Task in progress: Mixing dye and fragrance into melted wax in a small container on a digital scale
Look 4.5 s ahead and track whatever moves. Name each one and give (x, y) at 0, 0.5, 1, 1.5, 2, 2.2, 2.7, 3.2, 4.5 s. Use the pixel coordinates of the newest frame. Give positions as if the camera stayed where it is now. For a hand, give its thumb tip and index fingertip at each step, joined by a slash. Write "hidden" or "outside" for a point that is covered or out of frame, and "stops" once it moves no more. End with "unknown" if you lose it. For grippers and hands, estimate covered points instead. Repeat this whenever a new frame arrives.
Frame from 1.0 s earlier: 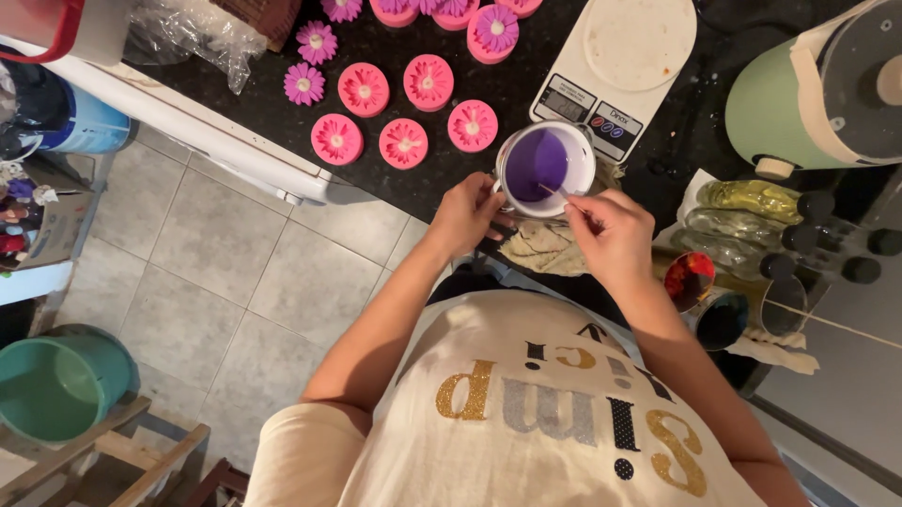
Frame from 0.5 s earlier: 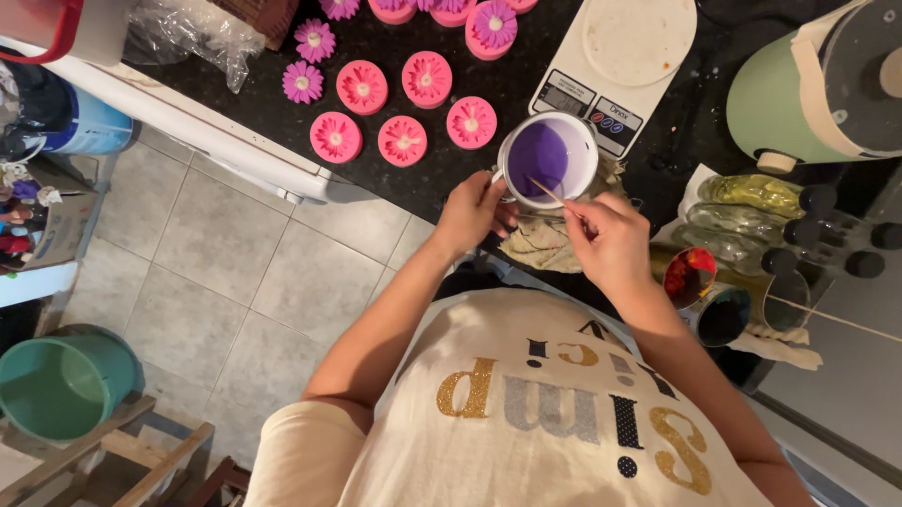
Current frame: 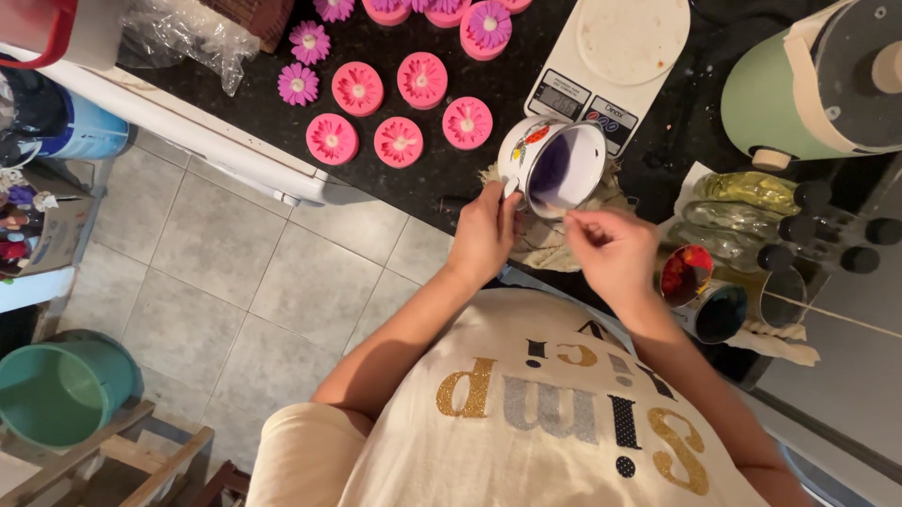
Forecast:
white enamel mug of purple wax: (554, 166) (563, 162) (570, 158) (572, 156) (569, 155) (566, 154) (571, 155) (575, 160) (564, 155)
wooden stirring stick: (557, 206) (597, 161) (596, 171) (570, 194) (602, 154) (572, 190) (572, 181) (586, 138) (569, 139)
left hand: (517, 195)/(512, 211) (524, 197)/(519, 213) (531, 193)/(525, 208) (533, 192)/(529, 207) (529, 191)/(525, 208) (528, 189)/(525, 209) (524, 187)/(528, 205) (518, 191)/(534, 204) (497, 181)/(504, 206)
right hand: (569, 216)/(567, 214) (605, 188)/(601, 187) (601, 191)/(598, 190) (586, 199)/(585, 197) (614, 180)/(610, 173) (582, 197)/(582, 194) (595, 192)/(592, 190) (601, 159)/(594, 158) (576, 168)/(571, 162)

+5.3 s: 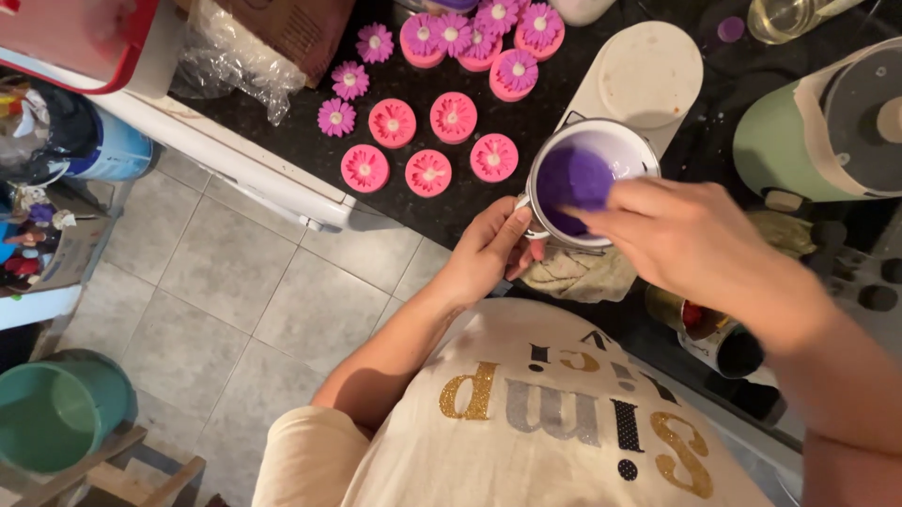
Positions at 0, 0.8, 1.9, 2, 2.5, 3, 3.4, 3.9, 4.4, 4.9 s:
white enamel mug of purple wax: (593, 183) (588, 188) (609, 206) (613, 204) (621, 205) (624, 206) (616, 206) (616, 206) (609, 201) (585, 189)
wooden stirring stick: (575, 213) (619, 203) (602, 212) (610, 207) (642, 210) (618, 217) (620, 253) (611, 196) (636, 224) (633, 224)
left hand: (526, 209)/(532, 233) (522, 216)/(530, 240) (545, 233)/(550, 258) (547, 234)/(551, 257) (554, 236)/(556, 258) (555, 237)/(559, 260) (549, 238)/(553, 261) (551, 238)/(553, 258) (544, 234)/(547, 254) (532, 227)/(533, 244)
right hand: (602, 220)/(585, 213) (644, 205)/(614, 203) (635, 220)/(612, 215) (646, 222)/(613, 215) (667, 218)/(643, 211) (654, 228)/(622, 220) (650, 252)/(625, 244) (643, 213)/(622, 207) (673, 219)/(655, 221) (694, 236)/(672, 245)

